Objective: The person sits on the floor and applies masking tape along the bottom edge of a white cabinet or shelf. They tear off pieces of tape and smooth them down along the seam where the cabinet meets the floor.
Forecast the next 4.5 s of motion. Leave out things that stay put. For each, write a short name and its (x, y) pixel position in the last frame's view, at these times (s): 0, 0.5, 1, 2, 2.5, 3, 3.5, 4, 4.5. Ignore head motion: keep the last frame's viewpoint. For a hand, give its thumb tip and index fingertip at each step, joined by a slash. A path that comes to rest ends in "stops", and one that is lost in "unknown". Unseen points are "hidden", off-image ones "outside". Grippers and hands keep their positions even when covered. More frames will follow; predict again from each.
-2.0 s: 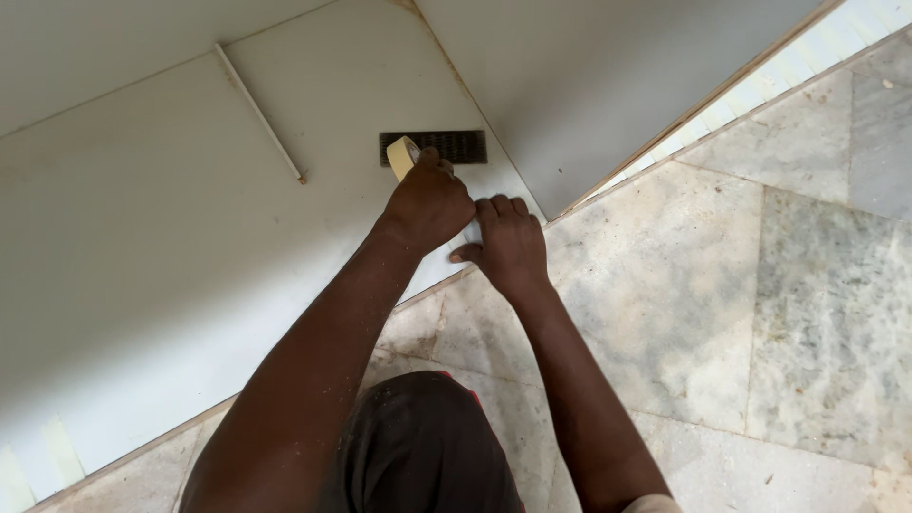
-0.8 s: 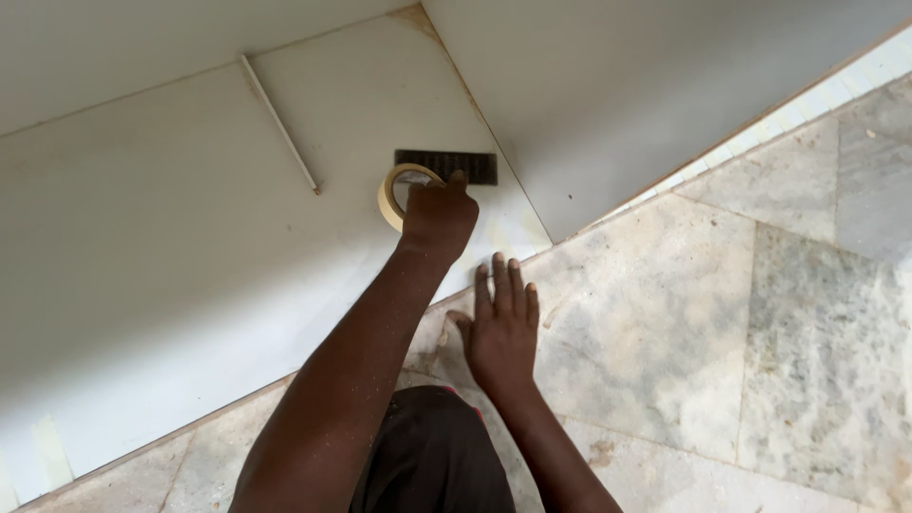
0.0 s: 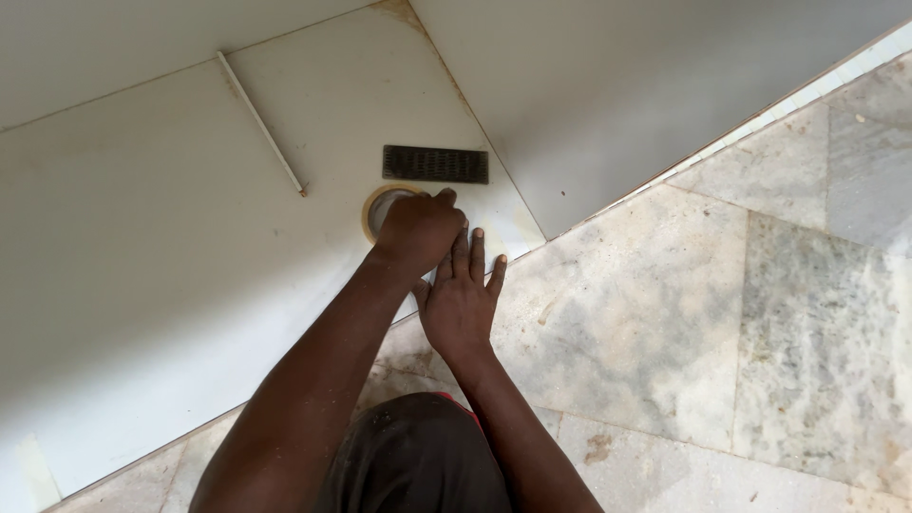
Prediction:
roll of cream masking tape: (395, 217) (340, 294) outside outside outside outside outside outside outside
left hand: (445, 234)/(440, 228) (343, 246)/(335, 238) (274, 434)/(263, 403) outside outside outside outside outside/(409, 503) outside/(386, 453)
right hand: (415, 279)/(451, 233) (436, 264)/(474, 220) (418, 327)/(426, 289) outside/(295, 512) outside outside outside (446, 500)/(442, 493) (448, 503)/(446, 505)

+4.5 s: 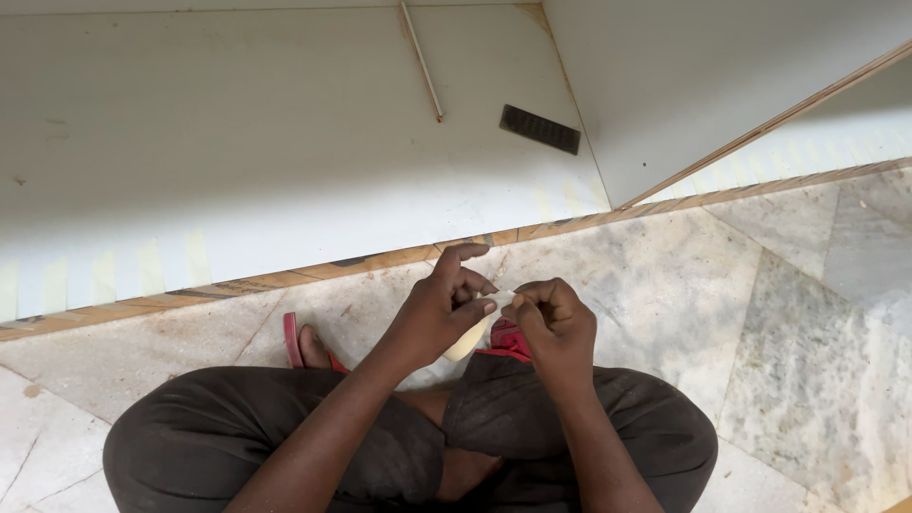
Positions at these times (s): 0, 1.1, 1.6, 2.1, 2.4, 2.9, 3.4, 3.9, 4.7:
roll of cream masking tape: (465, 332) (397, 216) (390, 219) stops
left hand: (491, 306)/(485, 264) (419, 246)/(446, 202) (450, 246)/(449, 226) (476, 271)/(495, 278) (472, 268)/(483, 289) (472, 272)/(492, 269) (475, 267)/(488, 285) (461, 255)/(472, 283) (485, 292)/(490, 285)
right hand: (522, 299)/(520, 302) (524, 293)/(525, 264) (531, 283)/(522, 267) (483, 327)/(514, 267) (474, 334)/(504, 275) (473, 337)/(509, 270) (473, 341)/(501, 273) (468, 342)/(487, 273) (530, 293)/(513, 268)

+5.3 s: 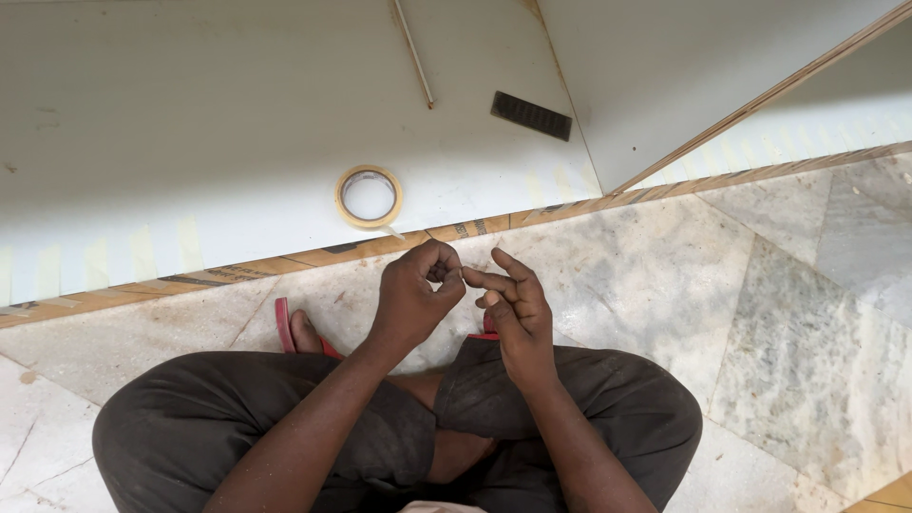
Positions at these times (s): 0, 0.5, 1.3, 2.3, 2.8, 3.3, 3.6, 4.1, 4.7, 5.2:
left hand: (459, 276)/(453, 273) (448, 266)/(455, 277) (502, 295)/(528, 287) (457, 261)/(500, 262) (438, 255)/(512, 279) (446, 259)/(516, 288) (442, 254)/(515, 283) (453, 265)/(516, 289) (446, 259)/(511, 268) (437, 262)/(490, 247)
right hand: (490, 292)/(496, 254) (504, 288)/(498, 255) (545, 299)/(487, 256) (505, 292)/(515, 262) (522, 281)/(526, 273) (533, 281)/(533, 282) (549, 275)/(536, 282) (528, 285)/(535, 285) (545, 274)/(531, 279) (516, 277)/(513, 261)

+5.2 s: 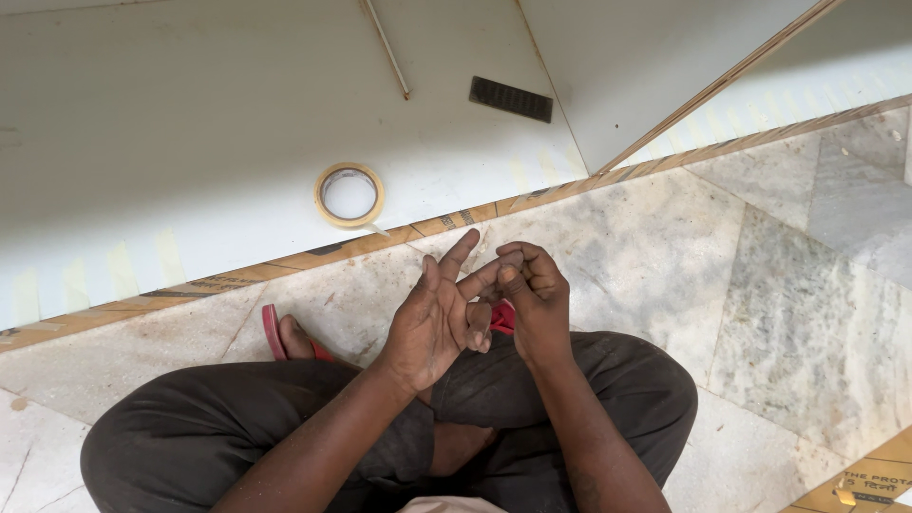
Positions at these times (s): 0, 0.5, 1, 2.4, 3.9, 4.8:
left hand: (420, 256)/(476, 237) (418, 248)/(488, 243) (428, 257)/(492, 240) (431, 253)/(489, 239) (436, 256)/(509, 252) (462, 274)/(510, 254)
right hand: (503, 266)/(500, 250) (513, 266)/(501, 257) (507, 264)/(501, 253) (492, 271)/(499, 252) (524, 250)/(506, 257) (506, 269)/(500, 274)

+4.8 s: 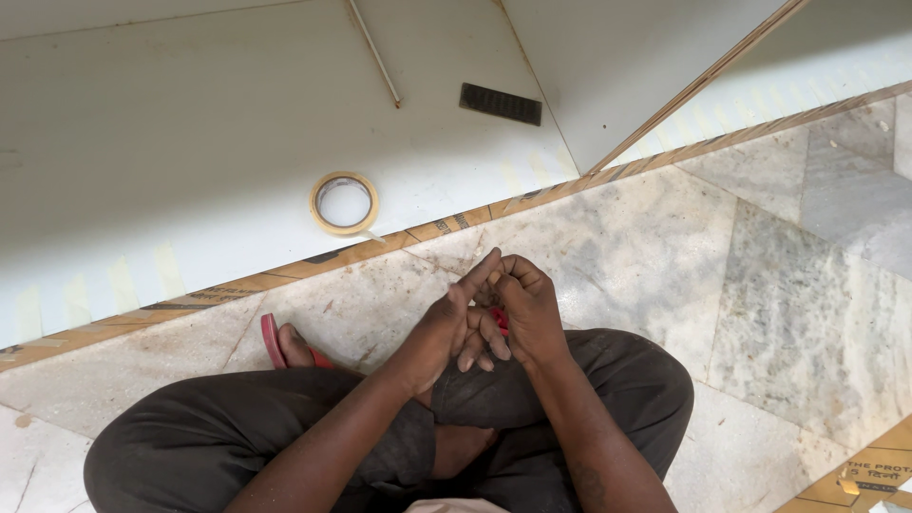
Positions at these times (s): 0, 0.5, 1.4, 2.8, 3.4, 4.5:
left hand: (447, 282)/(496, 259) (425, 257)/(477, 263) (466, 284)/(468, 273) (452, 287)/(445, 295) (450, 303)/(448, 296) (384, 239)/(415, 255)
right hand: (493, 273)/(488, 279) (505, 262)/(490, 273) (482, 278)/(474, 251) (469, 287)/(487, 238) (459, 290)/(478, 243) (484, 268)/(479, 263)

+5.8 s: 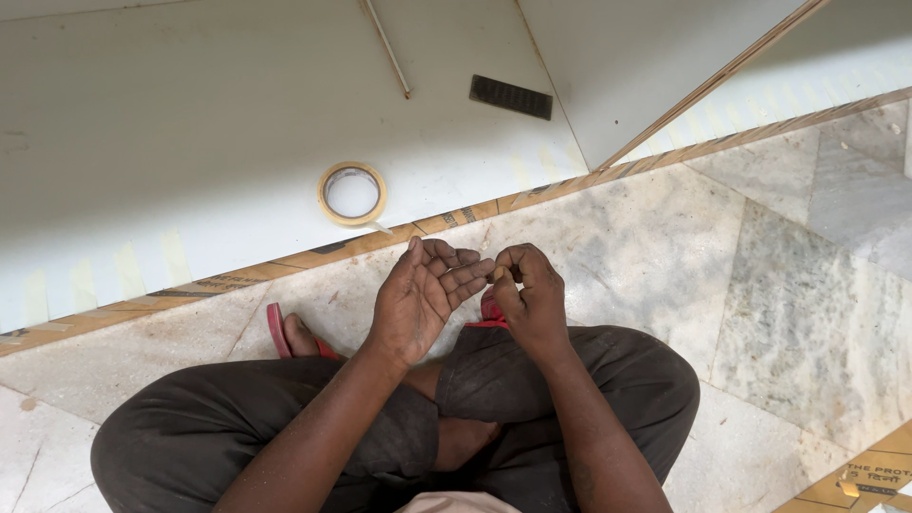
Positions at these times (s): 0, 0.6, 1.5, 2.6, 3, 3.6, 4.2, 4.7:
left hand: (410, 237)/(448, 258) (402, 235)/(446, 256) (470, 278)/(453, 270) (466, 276)/(445, 275) (462, 276)/(440, 277) (461, 272)/(436, 274) (470, 280)/(445, 276) (451, 266)/(452, 264)
right hand: (504, 271)/(504, 269) (522, 270)/(503, 273) (485, 278)/(485, 276) (477, 274)/(474, 265) (481, 276)/(472, 267) (483, 281)/(484, 271) (489, 278)/(497, 277) (476, 276)/(478, 257)

